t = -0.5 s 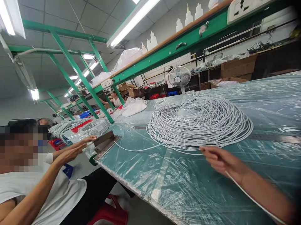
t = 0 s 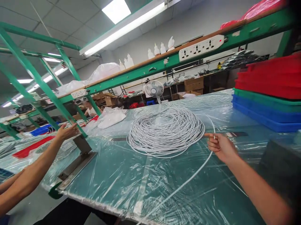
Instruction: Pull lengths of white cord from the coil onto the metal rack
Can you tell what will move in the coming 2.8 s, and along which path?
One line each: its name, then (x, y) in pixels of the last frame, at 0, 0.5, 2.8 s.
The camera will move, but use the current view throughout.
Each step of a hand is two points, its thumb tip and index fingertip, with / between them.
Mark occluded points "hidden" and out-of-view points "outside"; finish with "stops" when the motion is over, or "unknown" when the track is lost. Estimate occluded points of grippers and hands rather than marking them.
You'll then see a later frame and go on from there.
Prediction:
white cord length: (181, 186) (157, 103) hidden

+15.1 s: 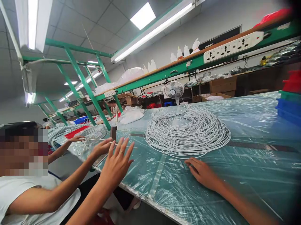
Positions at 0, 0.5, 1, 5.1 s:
white cord length: hidden (134, 162) (219, 173) (220, 188)
left hand: (131, 157)/(135, 146) (183, 188)/(182, 191) outside unknown
right hand: (189, 165)/(183, 164) (189, 164)/(184, 163) (188, 164)/(184, 163) (190, 155)/(189, 158)

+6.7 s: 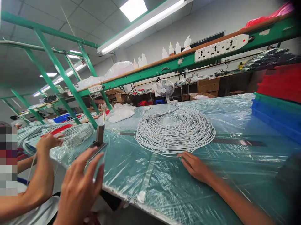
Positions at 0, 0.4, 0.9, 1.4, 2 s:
white cord length: hidden hidden (111, 158) (187, 170) (197, 172)
left hand: (106, 165)/(107, 154) (119, 156)/(128, 141) (163, 200)/(161, 202) outside outside

